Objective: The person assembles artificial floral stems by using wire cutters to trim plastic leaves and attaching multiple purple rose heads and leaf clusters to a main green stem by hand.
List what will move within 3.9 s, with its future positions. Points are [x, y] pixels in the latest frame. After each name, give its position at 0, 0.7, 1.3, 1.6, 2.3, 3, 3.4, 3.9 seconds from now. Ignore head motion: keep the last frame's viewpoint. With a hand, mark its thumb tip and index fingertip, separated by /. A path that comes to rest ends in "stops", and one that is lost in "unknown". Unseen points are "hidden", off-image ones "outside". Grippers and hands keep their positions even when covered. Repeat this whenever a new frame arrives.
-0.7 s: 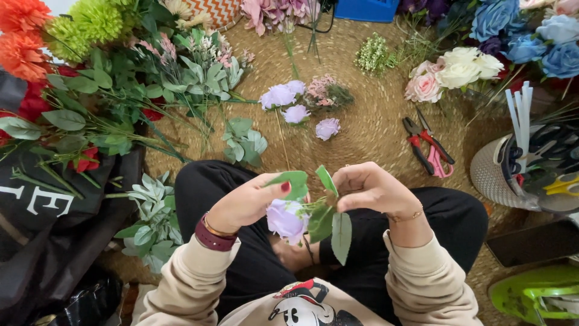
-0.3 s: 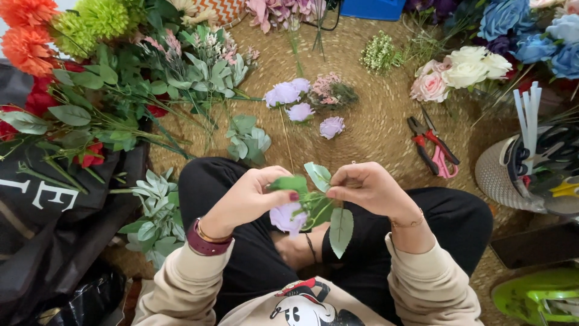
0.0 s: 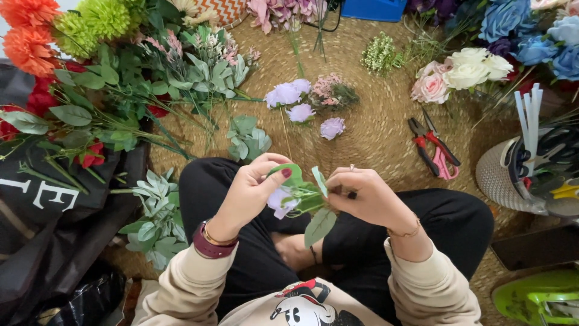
purple rose stem: [287, 197] [285, 213] [275, 211] [268, 213] [271, 193] [202, 191] [223, 194] [264, 181]
green leaf sprig: [319, 208] [308, 206] [311, 207] [307, 202] [304, 183] hidden hidden hidden
left hand: [289, 171]/[294, 179] [294, 190]/[294, 199] [278, 196]/[265, 205] [269, 197]/[263, 209] [272, 175]/[270, 183] [195, 167]/[200, 174] [219, 170]/[224, 176] [254, 176]/[255, 180]
right hand: [328, 194]/[323, 192] [317, 197]/[317, 194] [309, 197]/[310, 189] [310, 200]/[309, 195] [317, 186]/[314, 187] [157, 205]/[155, 193] [236, 164]/[229, 143] [266, 190]/[269, 176]

